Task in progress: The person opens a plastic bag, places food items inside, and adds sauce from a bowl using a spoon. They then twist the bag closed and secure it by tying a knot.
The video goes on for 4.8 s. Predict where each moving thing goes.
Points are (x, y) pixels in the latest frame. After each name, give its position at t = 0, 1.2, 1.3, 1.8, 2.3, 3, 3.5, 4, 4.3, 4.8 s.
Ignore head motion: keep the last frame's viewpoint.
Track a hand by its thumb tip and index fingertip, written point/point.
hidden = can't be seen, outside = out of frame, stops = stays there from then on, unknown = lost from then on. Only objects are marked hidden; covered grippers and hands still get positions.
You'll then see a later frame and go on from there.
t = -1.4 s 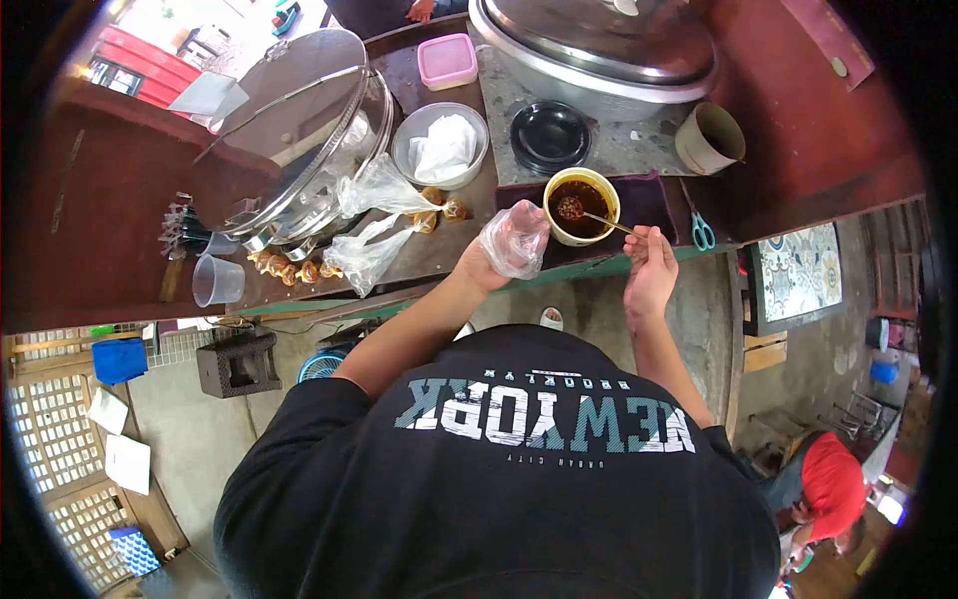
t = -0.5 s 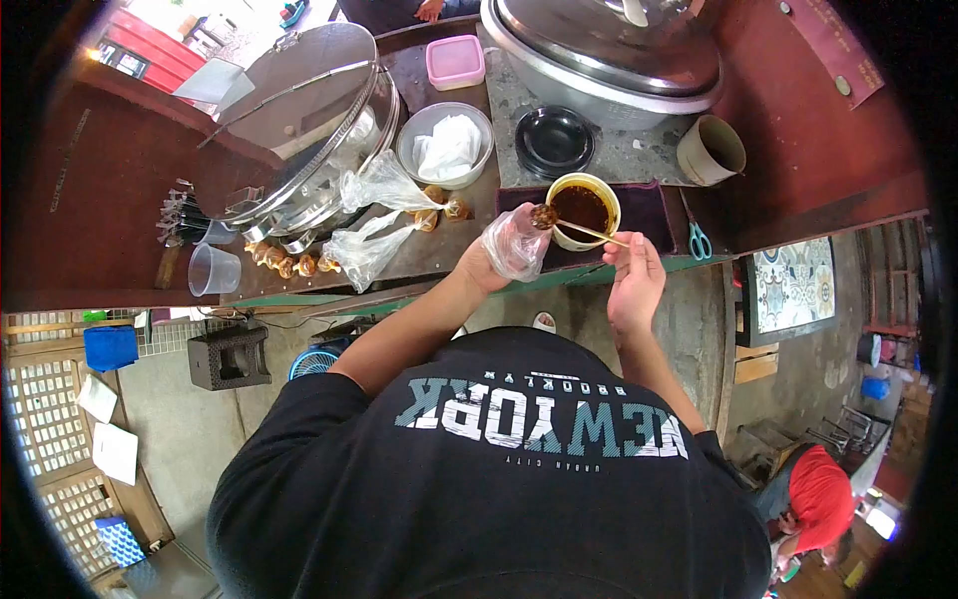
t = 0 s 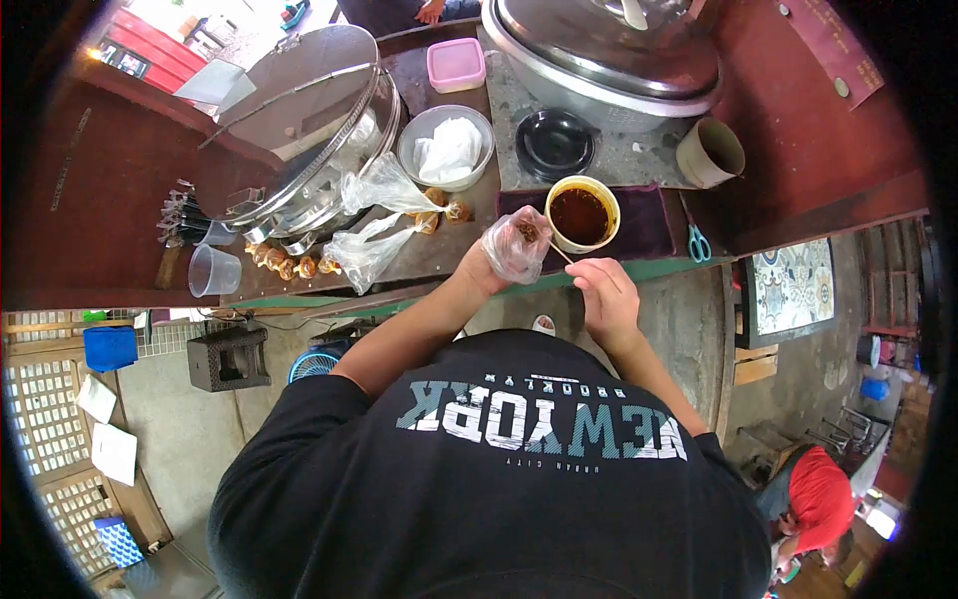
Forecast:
small long-handled spoon: (557, 250) (582, 225) (587, 231) (594, 231) (600, 228) (590, 226) (562, 241) (590, 218) (601, 216) (598, 227)
right hand: (573, 278)/(573, 268) (604, 240)/(599, 237) (608, 240)/(602, 240) (649, 240)/(631, 239) (654, 241)/(638, 238) (649, 239)/(633, 235) (598, 260)/(589, 258) (654, 237)/(636, 231) stops

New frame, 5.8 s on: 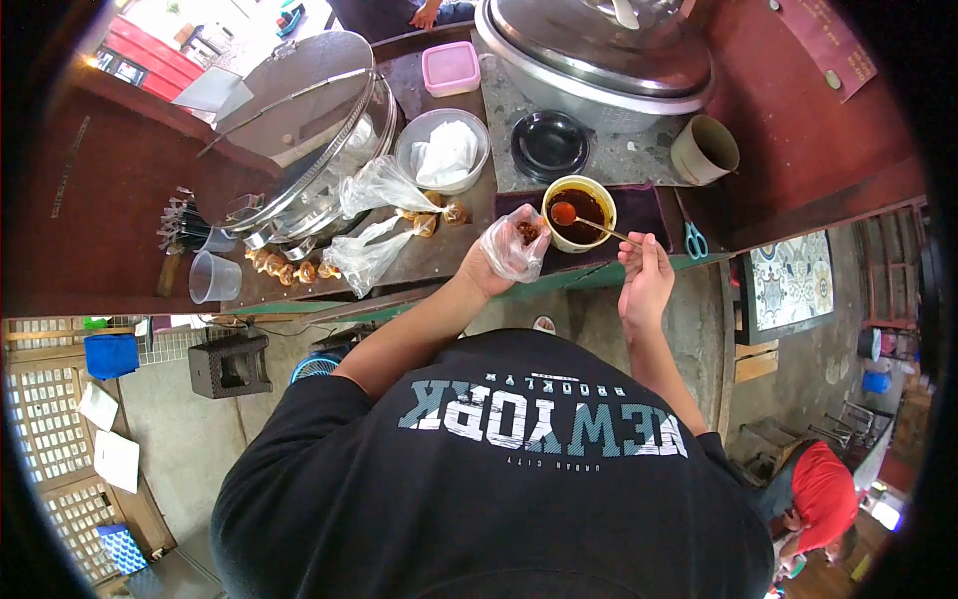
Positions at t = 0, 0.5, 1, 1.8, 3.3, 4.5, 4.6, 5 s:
small long-handled spoon: (594, 226) (565, 237) (579, 224) (591, 228) (578, 225) stops
left hand: (517, 220)/(527, 213) (536, 234)/(538, 219) (515, 220)/(527, 210) (517, 214)/(526, 214) (529, 227)/(539, 218) stops
right hand: (650, 238)/(634, 235) (618, 249)/(599, 248) (644, 235)/(625, 234) (646, 236)/(627, 235) (644, 232)/(624, 232) (639, 238)/(619, 235) (626, 242)/(607, 242) (638, 234)/(617, 231)

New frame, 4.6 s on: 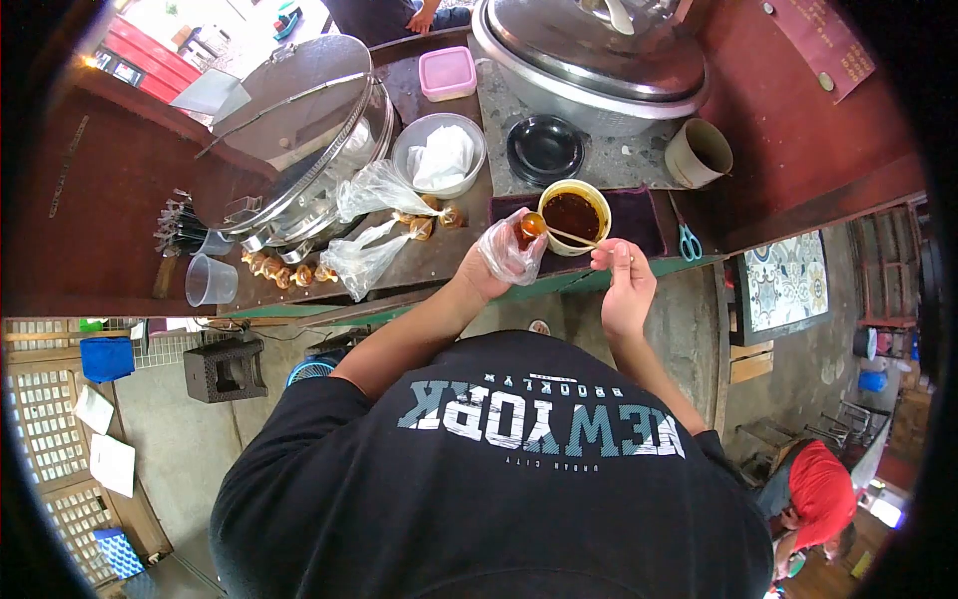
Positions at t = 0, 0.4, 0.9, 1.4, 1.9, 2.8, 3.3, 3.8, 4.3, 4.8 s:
clear plastic bag: (512, 249) (511, 249) (510, 249) (474, 238) (438, 240) (454, 201) (437, 168) (437, 191) (398, 194) (345, 224)
small long-handled spoon: (567, 235) (572, 230) (586, 227) (587, 248) stops
left hand: (527, 235)/(539, 223) (526, 232)/(538, 222) (517, 225)/(525, 219) (463, 206)/(477, 200) (431, 255)/(444, 221) (458, 227)/(450, 198) (315, 206)/(298, 132) (447, 205)/(454, 189) (389, 185)/(396, 178) (440, 278)/(429, 248)
right hand: (621, 245)/(602, 244) (632, 236)/(612, 234) (618, 230)/(613, 225) (504, 268)/(490, 275) (477, 215)/(467, 222) (442, 235)/(444, 214) (463, 231)/(477, 257) (429, 263)/(420, 267) (422, 254)/(439, 279) (441, 260)/(453, 284)

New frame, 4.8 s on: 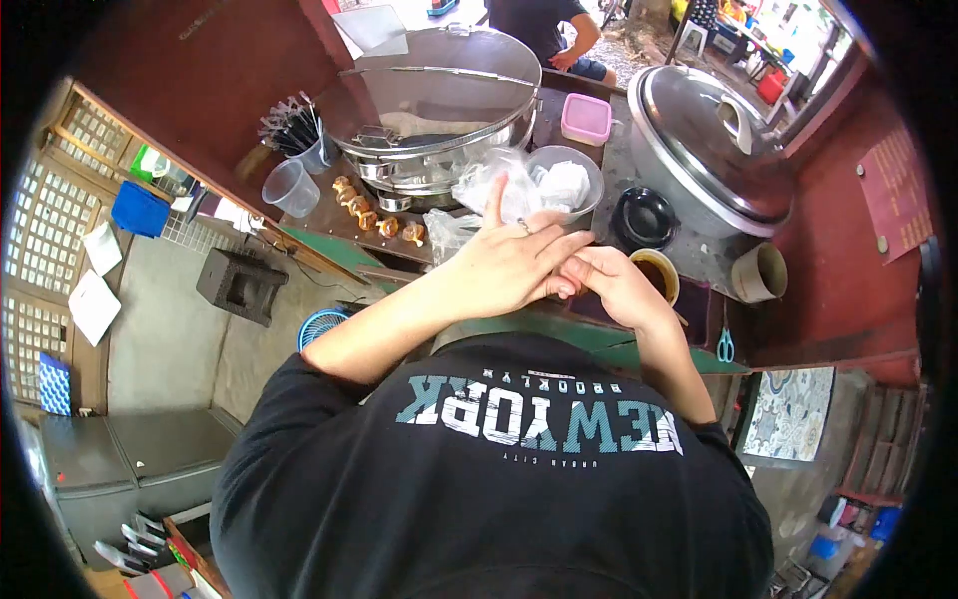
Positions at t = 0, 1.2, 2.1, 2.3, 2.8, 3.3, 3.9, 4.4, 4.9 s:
clear plastic bag: (506, 192) (540, 283) (530, 274) (530, 283) (505, 281) (529, 307) (552, 311) (554, 294) (575, 292)
left hand: (568, 271)/(572, 243) (525, 288)/(512, 279) (541, 271)/(515, 279) (547, 280)/(524, 275) (523, 308)/(514, 281) (522, 306)/(520, 292) (529, 318)/(528, 300) (542, 303)/(536, 286) (552, 298)/(537, 289)
right hand: (567, 260)/(561, 285) (556, 293)/(555, 289) (553, 283)/(546, 279) (545, 313)/(538, 300) (554, 343)/(522, 292) (554, 303)/(543, 285) (555, 318)/(560, 283) (557, 300)/(555, 284) (574, 287)/(568, 267)

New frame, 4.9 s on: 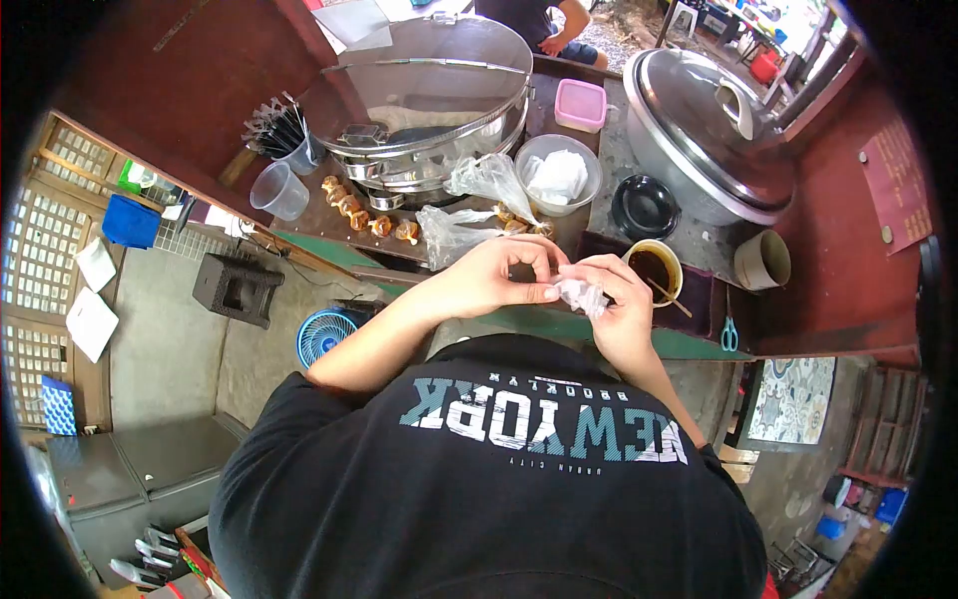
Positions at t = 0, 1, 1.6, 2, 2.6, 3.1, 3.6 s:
clear plastic bag: (578, 295) (597, 293) (607, 278) (632, 282) (645, 282) (639, 301) (642, 319)
left hand: (554, 303)/(538, 293) (575, 309)/(577, 290) (568, 299)/(568, 292) (565, 304)/(569, 295) (568, 306)/(569, 298) (562, 328)/(556, 325) (555, 340)/(542, 332)
right hand: (577, 289)/(570, 268) (590, 293)/(586, 276) (596, 285)/(599, 262) (620, 275)/(620, 270) (604, 280)/(597, 272) (573, 309)/(566, 310) (581, 307)/(574, 314)

